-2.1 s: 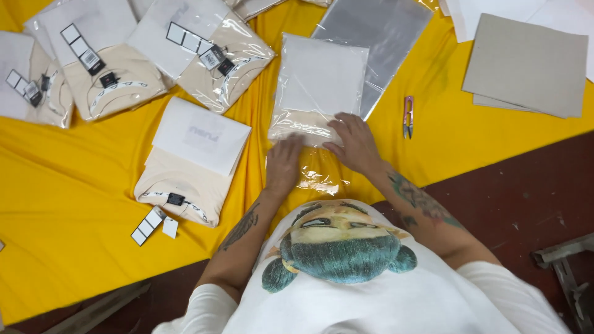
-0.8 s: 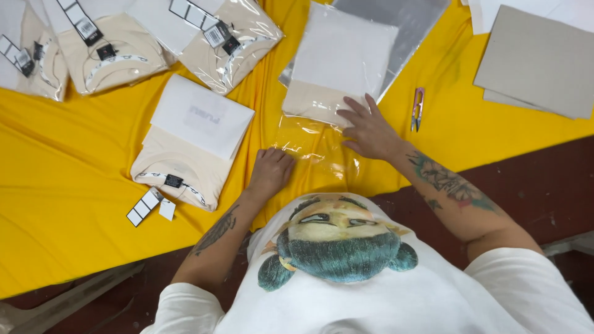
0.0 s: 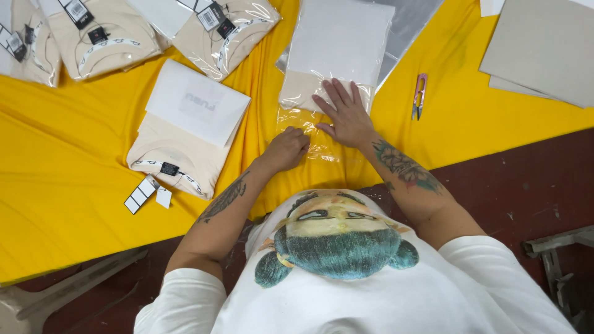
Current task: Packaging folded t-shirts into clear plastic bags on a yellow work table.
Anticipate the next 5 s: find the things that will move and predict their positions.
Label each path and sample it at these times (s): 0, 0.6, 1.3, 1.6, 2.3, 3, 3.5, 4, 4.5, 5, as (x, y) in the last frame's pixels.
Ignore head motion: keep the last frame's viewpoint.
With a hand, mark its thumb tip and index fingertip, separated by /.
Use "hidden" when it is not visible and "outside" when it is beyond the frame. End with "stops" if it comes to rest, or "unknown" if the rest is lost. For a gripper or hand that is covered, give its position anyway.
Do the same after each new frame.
bagged cream t-shirt: (334, 58) (336, 55) (335, 54) (336, 55) (332, 56) (334, 53) (338, 65) (339, 68) (335, 66) (331, 69)
left hand: (306, 149)/(305, 149) (304, 154)/(303, 151) (304, 153)/(303, 150) (306, 152)/(303, 151) (307, 159)/(303, 161) unknown
right hand: (315, 123)/(312, 96) (318, 122)/(312, 95) (316, 121)/(311, 93) (316, 126)/(310, 96) (316, 124)/(310, 98) (355, 173)/(344, 146) (378, 167)/(375, 164) (364, 153)/(359, 135) (361, 157)/(349, 140) (373, 152)/(361, 140)

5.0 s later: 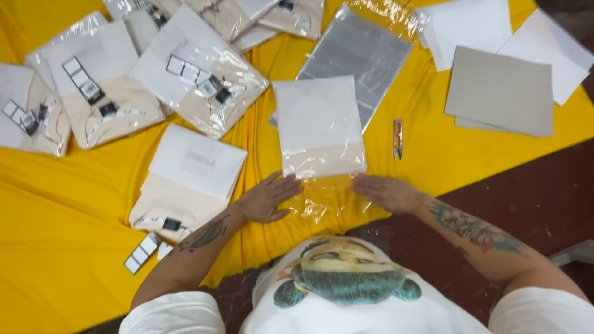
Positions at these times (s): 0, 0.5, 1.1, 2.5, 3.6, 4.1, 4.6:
bagged cream t-shirt: (319, 128) (331, 128) (335, 129) (332, 125) (325, 98) (141, 71) (154, 109)
left hand: (292, 212)/(303, 189) (298, 187)/(307, 174) (294, 185)/(298, 183) (292, 145)/(287, 151) (277, 145)/(282, 128) (144, 91)/(150, 93) (174, 166)/(159, 164)
right hand: (365, 196)/(353, 186) (369, 163)/(358, 175) (360, 199)/(360, 183) (370, 145)/(372, 152) (342, 110)/(335, 124) (266, 159)/(267, 149) (241, 161)/(245, 152)

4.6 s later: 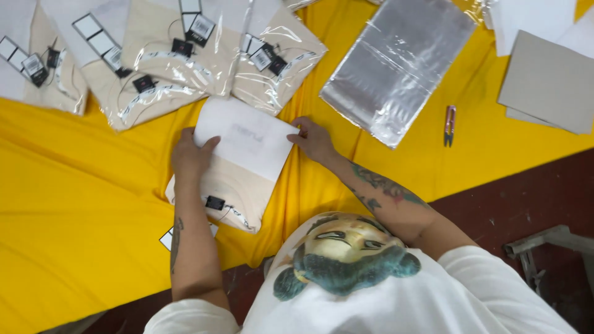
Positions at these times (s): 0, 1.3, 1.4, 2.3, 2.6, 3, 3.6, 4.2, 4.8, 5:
folded cream t-shirt with tags: (234, 162) (305, 165) (305, 165) (272, 178) (287, 178) (353, 171) (369, 140) (369, 132) (373, 139) (359, 130)
clear plastic bag: (399, 67) (407, 56) (407, 56) (398, 61) (395, 61) (397, 59) (409, 52) (408, 42) (406, 50) (411, 47)
left hand: (215, 136)/(195, 131) (383, 91)/(380, 93) (379, 95)/(379, 96) (250, 145)/(227, 134) (264, 148)/(249, 122) (353, 144)/(360, 121) (360, 110)/(351, 70) (367, 92)/(381, 81) (398, 98)/(405, 99) (404, 103)/(411, 100)
right hand: (290, 135)/(293, 126) (416, 98)/(417, 89) (411, 113)/(418, 87) (399, 83)/(397, 69) (403, 71)/(392, 65) (384, 69)/(381, 69) (383, 91)/(372, 83) (397, 109)/(394, 106) (409, 136)/(406, 133) (395, 122)/(394, 113)

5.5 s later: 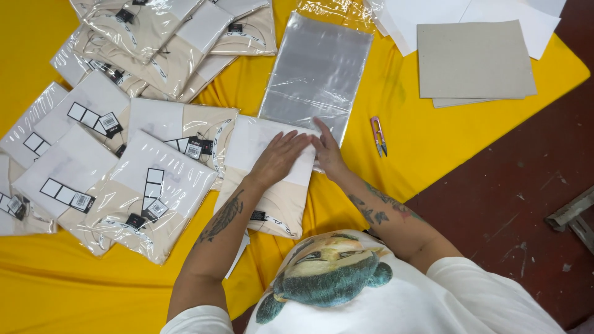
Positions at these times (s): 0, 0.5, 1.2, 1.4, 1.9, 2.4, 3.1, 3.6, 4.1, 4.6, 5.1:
folded cream t-shirt with tags: (267, 176) (271, 181) (271, 181) (271, 181) (269, 178) (271, 179) (275, 179) (284, 178) (310, 180) (310, 185) (306, 186)
left hand: (300, 152)/(312, 140) (288, 110)/(298, 113) (289, 103)/(297, 112) (283, 97)/(292, 107) (293, 153)/(308, 149) (295, 145)/(294, 133) (278, 131)/(277, 129) (267, 119)/(268, 119) (260, 133)/(261, 134) (263, 153)/(266, 154) (303, 155)/(307, 138)
right hand: (312, 133)/(320, 116) (310, 126)/(311, 126) (303, 122)/(306, 124) (308, 124)/(310, 124) (319, 138)/(316, 139) (311, 139)/(305, 141) (303, 142)/(305, 138) (317, 139)/(318, 133) (336, 132)/(337, 124) (338, 139)/(340, 133) (327, 142)/(329, 135)

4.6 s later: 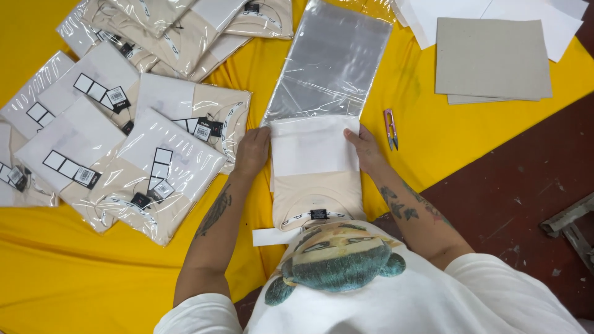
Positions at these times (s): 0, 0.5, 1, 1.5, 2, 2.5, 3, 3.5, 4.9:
folded cream t-shirt with tags: (316, 172) (312, 171) (300, 175) (302, 173) (302, 173) (304, 174) (305, 174) (306, 174) (287, 145)
clear plastic bag: (328, 72) (330, 71) (329, 70) (325, 72) (326, 73) (320, 79) (319, 85) (308, 131) (295, 128)
left hand: (269, 137)/(272, 138) (310, 141)/(315, 123) (316, 151)/(327, 137) (270, 128)/(272, 115) (253, 128)/(253, 133) (255, 148)/(256, 148) (266, 164)/(268, 165) (268, 194)/(260, 186) (258, 194)/(264, 183)
right hand: (346, 128)/(347, 122) (335, 129)/(336, 123) (330, 136)/(334, 131) (329, 131)/(331, 125) (326, 136)/(327, 121) (328, 137)/(329, 126) (335, 140)/(349, 122) (342, 180)/(344, 180) (287, 196)/(293, 195)

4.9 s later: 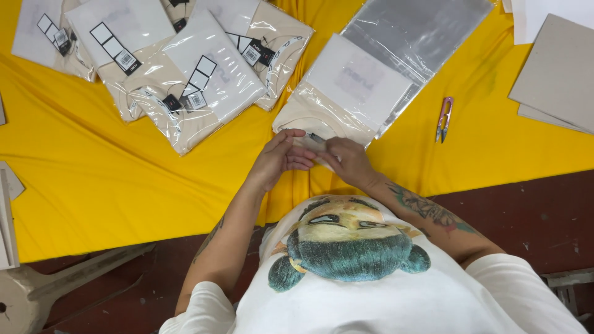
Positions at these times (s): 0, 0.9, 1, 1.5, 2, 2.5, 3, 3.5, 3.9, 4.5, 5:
folded cream t-shirt with tags: (340, 100) (342, 106) (342, 107) (340, 104) (345, 101) (365, 65) (389, 56) (371, 74) (377, 79) (377, 87) (377, 75)
clear plastic bag: (355, 85) (359, 79) (359, 79) (353, 87) (357, 84) (365, 65) (383, 64) (370, 80) (374, 86) (374, 92) (374, 82)
left hand: (291, 140)/(301, 133) (306, 129)/(312, 121) (314, 119)/(318, 112) (294, 145)/(284, 139) (322, 130)/(319, 122) (339, 110)/(336, 93) (358, 79)/(353, 65) (352, 137)/(367, 122) (372, 148)/(393, 143) (317, 116)/(317, 103) (317, 156)/(320, 153)
right hand: (319, 152)/(325, 155) (358, 105)/(358, 103) (360, 99)/(362, 99) (339, 124)/(339, 112) (350, 93)/(353, 98) (315, 124)/(313, 126) (289, 164)/(288, 159) (350, 164)/(357, 158) (378, 165)/(378, 162) (366, 116)/(367, 97) (345, 170)/(343, 154)

